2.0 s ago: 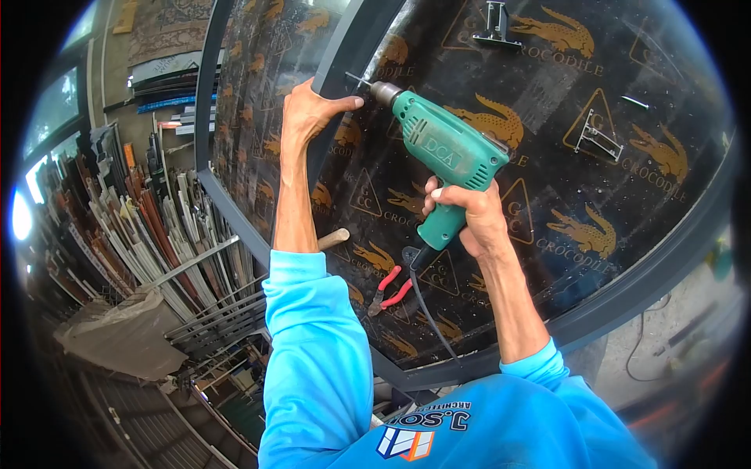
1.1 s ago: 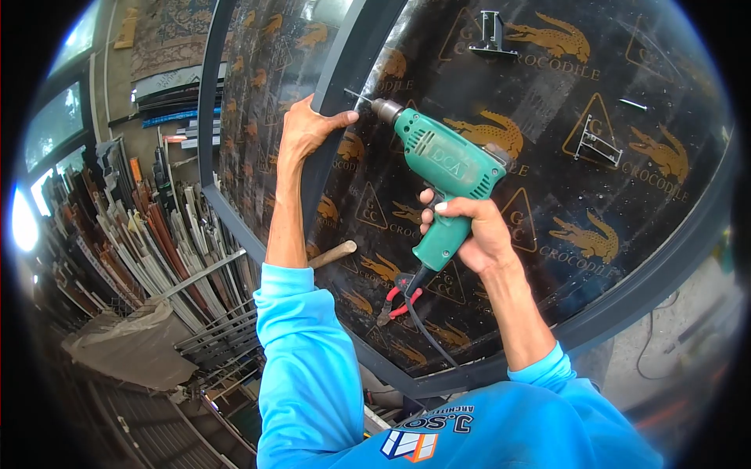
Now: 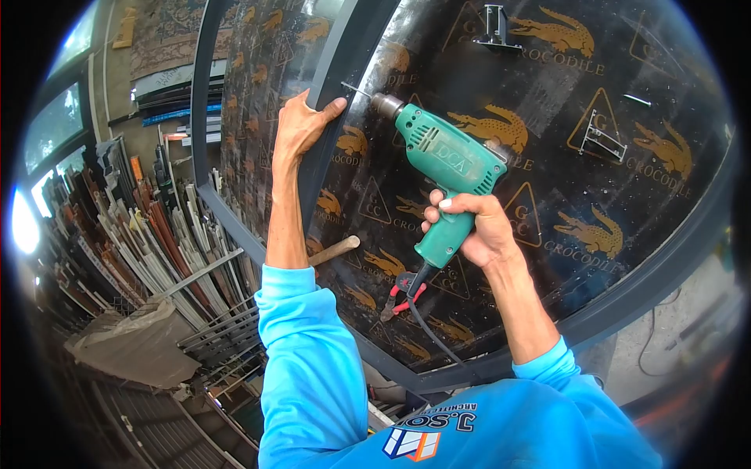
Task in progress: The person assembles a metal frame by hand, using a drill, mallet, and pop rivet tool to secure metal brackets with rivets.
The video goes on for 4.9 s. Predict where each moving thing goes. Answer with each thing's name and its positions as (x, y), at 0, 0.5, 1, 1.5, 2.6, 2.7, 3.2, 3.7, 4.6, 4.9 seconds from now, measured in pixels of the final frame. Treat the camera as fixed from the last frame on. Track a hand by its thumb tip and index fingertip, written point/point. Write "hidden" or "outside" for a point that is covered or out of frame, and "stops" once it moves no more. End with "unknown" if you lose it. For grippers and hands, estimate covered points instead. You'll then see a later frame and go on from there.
green electric drill: (452, 159) (444, 161) (447, 160) (453, 161) (449, 161) (446, 163) (446, 165) (442, 168) (437, 167) (433, 164)
right hand: (446, 204)/(432, 179) (438, 205)/(423, 177) (437, 209)/(427, 176) (445, 217)/(435, 174) (440, 209)/(430, 177) (436, 211)/(427, 179) (431, 215)/(427, 180) (426, 217)/(422, 183) (421, 220)/(421, 185) (418, 217)/(414, 179)

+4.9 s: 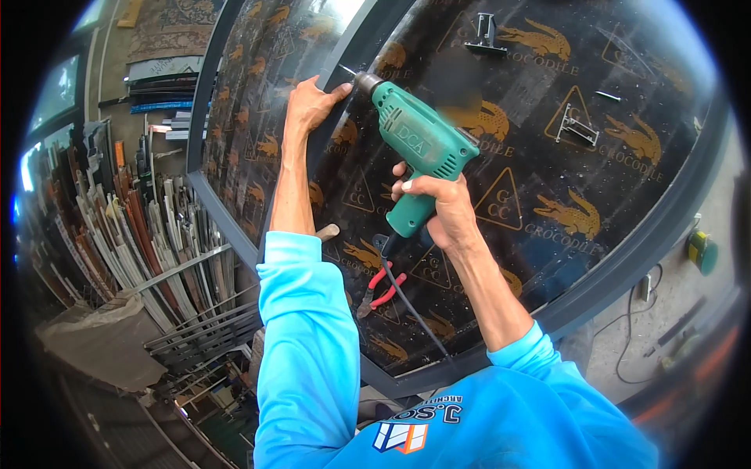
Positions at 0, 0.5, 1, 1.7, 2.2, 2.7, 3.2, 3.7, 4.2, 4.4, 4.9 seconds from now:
green electric drill: (424, 142) (419, 147) (577, 166) hidden hidden hidden hidden hidden hidden hidden hidden
dark metal bracket: (486, 34) (486, 34) (486, 34) (541, 21) hidden hidden hidden hidden hidden hidden hidden
left hand: (350, 87)/(332, 82) (352, 89)/(322, 81) (333, 69)/(305, 59) outside unknown
right hand: (409, 186)/(406, 154) (407, 188)/(401, 161) (596, 227)/(558, 187) unknown

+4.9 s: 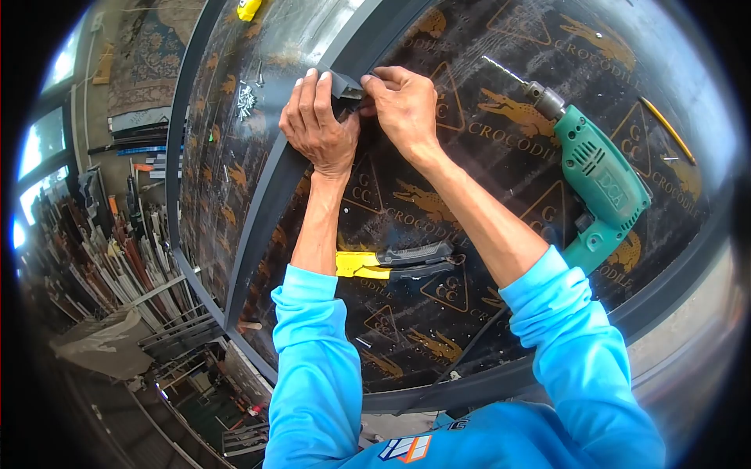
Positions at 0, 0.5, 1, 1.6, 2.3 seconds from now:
green electric drill: (601, 176) (601, 176) (601, 176) (602, 184) (470, 201)
right hand: (368, 77)/(370, 74) (369, 79)/(375, 73) (605, 214)/(668, 181) (589, 230)/(586, 210) (460, 265)/(448, 212)

